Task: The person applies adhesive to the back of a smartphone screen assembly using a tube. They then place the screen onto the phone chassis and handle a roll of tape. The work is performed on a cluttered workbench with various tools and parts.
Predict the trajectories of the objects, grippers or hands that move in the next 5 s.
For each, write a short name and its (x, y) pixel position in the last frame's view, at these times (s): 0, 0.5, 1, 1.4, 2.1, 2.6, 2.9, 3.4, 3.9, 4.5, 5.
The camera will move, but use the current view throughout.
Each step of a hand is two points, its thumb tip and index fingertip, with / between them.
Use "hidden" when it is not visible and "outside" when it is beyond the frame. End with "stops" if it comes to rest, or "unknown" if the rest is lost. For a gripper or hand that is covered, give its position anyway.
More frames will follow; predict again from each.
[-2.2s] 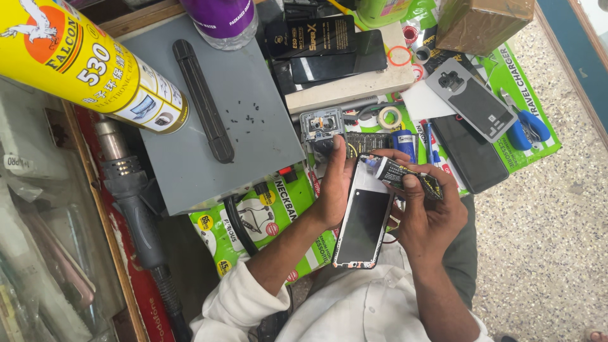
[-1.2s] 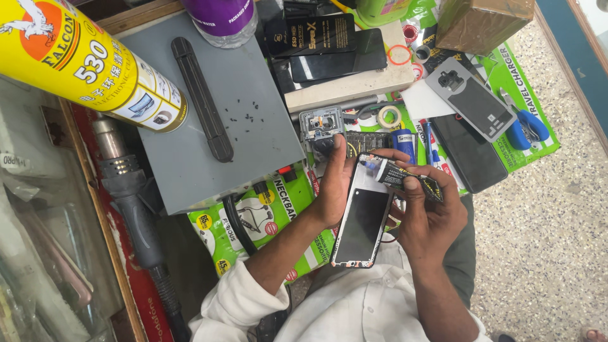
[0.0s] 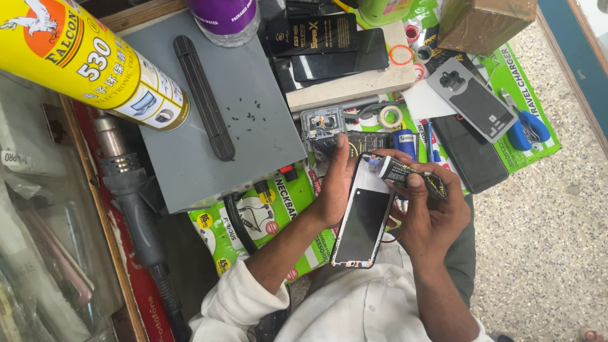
black adhesive tube with blue nozzle: (410, 177) (407, 179) (407, 179) (407, 180) (408, 179) (408, 180) (407, 184) (404, 186) stops
right hand: (412, 175)/(415, 169) (410, 177)/(415, 171) (410, 178)/(414, 173) (409, 178)/(414, 173) (411, 177)/(415, 172) (411, 178)/(414, 173) (409, 180)/(412, 176) (405, 183)/(411, 178) stops

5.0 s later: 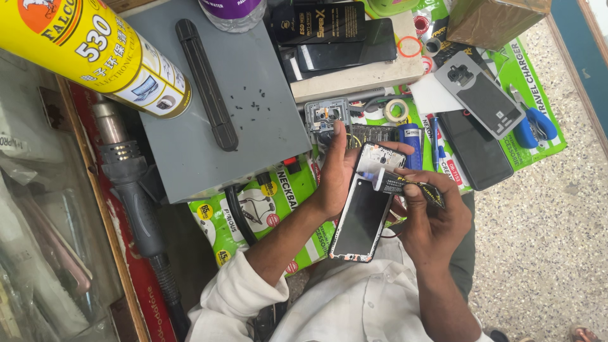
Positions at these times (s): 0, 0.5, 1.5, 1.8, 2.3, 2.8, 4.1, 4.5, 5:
black adhesive tube with blue nozzle: (407, 185) (403, 186) (401, 188) (399, 189) (399, 189) (399, 187) (403, 180) (398, 188) (394, 191)
left hand: (332, 124)/(407, 148) (330, 124)/(403, 145) (328, 123)/(403, 147) (324, 123)/(402, 142) (322, 122)/(400, 142) (323, 122)/(400, 142) (329, 123)/(403, 147) (323, 121)/(400, 141) (317, 120)/(397, 136)
right hand: (409, 183)/(414, 177) (407, 183)/(410, 177) (404, 184)/(407, 178) (401, 185)/(404, 180) (401, 185)/(404, 179) (403, 182)/(405, 176) (406, 178)/(411, 173) (400, 183)/(405, 177) (397, 188)/(400, 182)

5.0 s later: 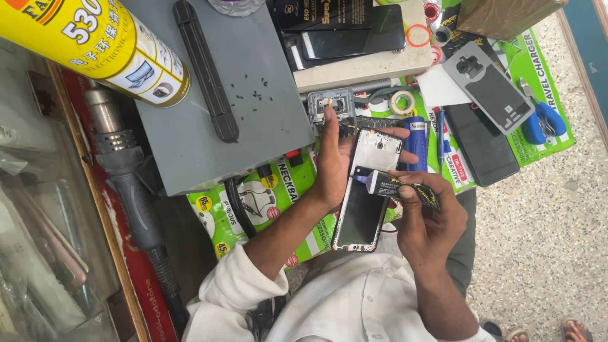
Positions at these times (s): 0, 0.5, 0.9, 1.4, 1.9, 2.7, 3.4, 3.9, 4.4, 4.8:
left hand: (322, 111)/(404, 130) (323, 112)/(404, 134) (318, 114)/(395, 127) (318, 109)/(396, 126) (320, 110)/(393, 122) (319, 109)/(390, 116) (320, 105)/(395, 117) (319, 105)/(390, 110) (320, 106)/(391, 109) (320, 106)/(395, 117)

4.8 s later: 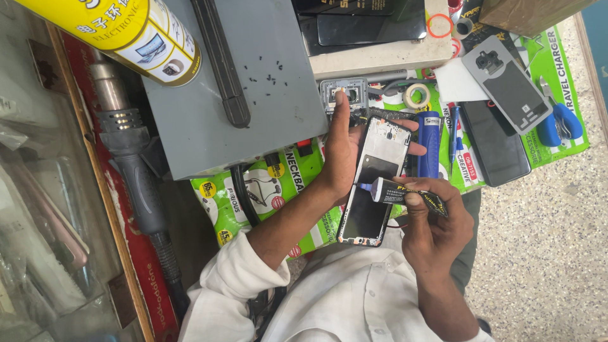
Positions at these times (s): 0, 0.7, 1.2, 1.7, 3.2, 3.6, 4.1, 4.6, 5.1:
black adhesive tube with blue nozzle: (407, 194) (404, 195) (402, 198) (401, 201) (395, 211) (397, 210) (394, 214) (392, 216) (390, 219)
left hand: (334, 96)/(410, 112) (333, 99)/(407, 115) (332, 97)/(408, 110) (334, 95)/(415, 126) stops
right hand: (411, 190)/(415, 185) (410, 191)/(414, 186) (407, 195)/(409, 189) (408, 197)/(411, 192) (404, 205)/(406, 199) (404, 205)/(407, 199) (403, 211)/(406, 203) (401, 214)/(405, 206) (400, 216)/(403, 210)

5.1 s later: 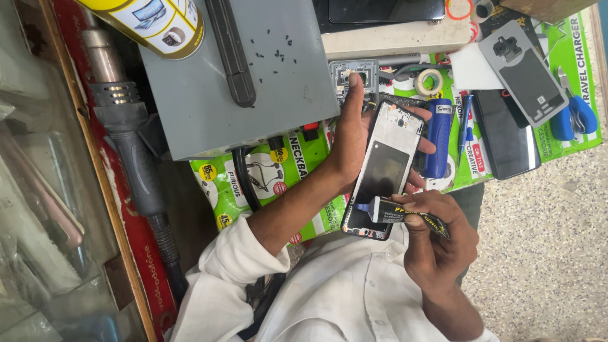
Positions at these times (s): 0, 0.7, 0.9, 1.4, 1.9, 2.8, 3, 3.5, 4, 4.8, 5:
smartphone chassis with silver and black inside: (383, 170) (384, 170) (383, 169) (386, 171) (384, 174) (389, 165) (393, 160) (416, 132) (412, 130) (425, 133) (419, 138)
black adhesive tube with blue nozzle: (405, 214) (405, 219) (412, 223) (553, 175) (470, 102) (422, 85) hidden hidden hidden (509, 194) (495, 184)
left hand: (346, 80)/(429, 117) (348, 78)/(429, 117) (348, 77)/(428, 114) (355, 75)/(434, 116) (354, 76)/(435, 114) (356, 67)/(439, 102) (347, 90)/(413, 85) (352, 81)/(456, 100) (346, 87)/(431, 104) (354, 89)/(443, 108) (354, 89)/(434, 112)
right hand: (412, 210)/(415, 204) (410, 215)/(412, 210) (420, 221)/(421, 216) (573, 194)/(541, 173) (455, 108)/(484, 93) (405, 196)/(418, 152) (406, 185)/(419, 148) (512, 114)/(521, 99) (423, 117)/(438, 92) (512, 207)/(505, 183) (490, 199)/(487, 175)

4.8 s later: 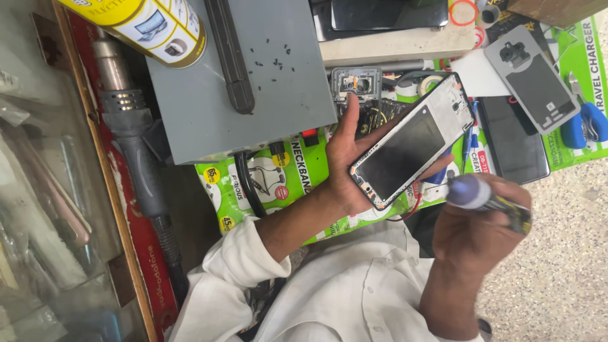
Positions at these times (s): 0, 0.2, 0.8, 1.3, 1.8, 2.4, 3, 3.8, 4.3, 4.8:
smartphone chassis with silver and black inside: (411, 141) (409, 146) (402, 143) (399, 132) (401, 133) (403, 135) (404, 135) stops
black adhesive tube with blue nozzle: (489, 200) (472, 190) (421, 189) (406, 172) (403, 167) (399, 170) (397, 174) stops
left hand: (344, 99)/(427, 117) (344, 99)/(424, 120) (327, 99)/(422, 91) (329, 100)/(415, 91) (331, 99)/(419, 89) (331, 99)/(423, 91) (333, 99)/(423, 91) (333, 99)/(424, 91) (338, 101)/(426, 93) (339, 100)/(425, 94)
right hand: (501, 215)/(496, 190) (477, 206)/(476, 182) (416, 190)/(429, 176) (411, 179)/(420, 171) (407, 175)/(421, 165) (404, 176)/(417, 169) (401, 179)/(414, 172) stops

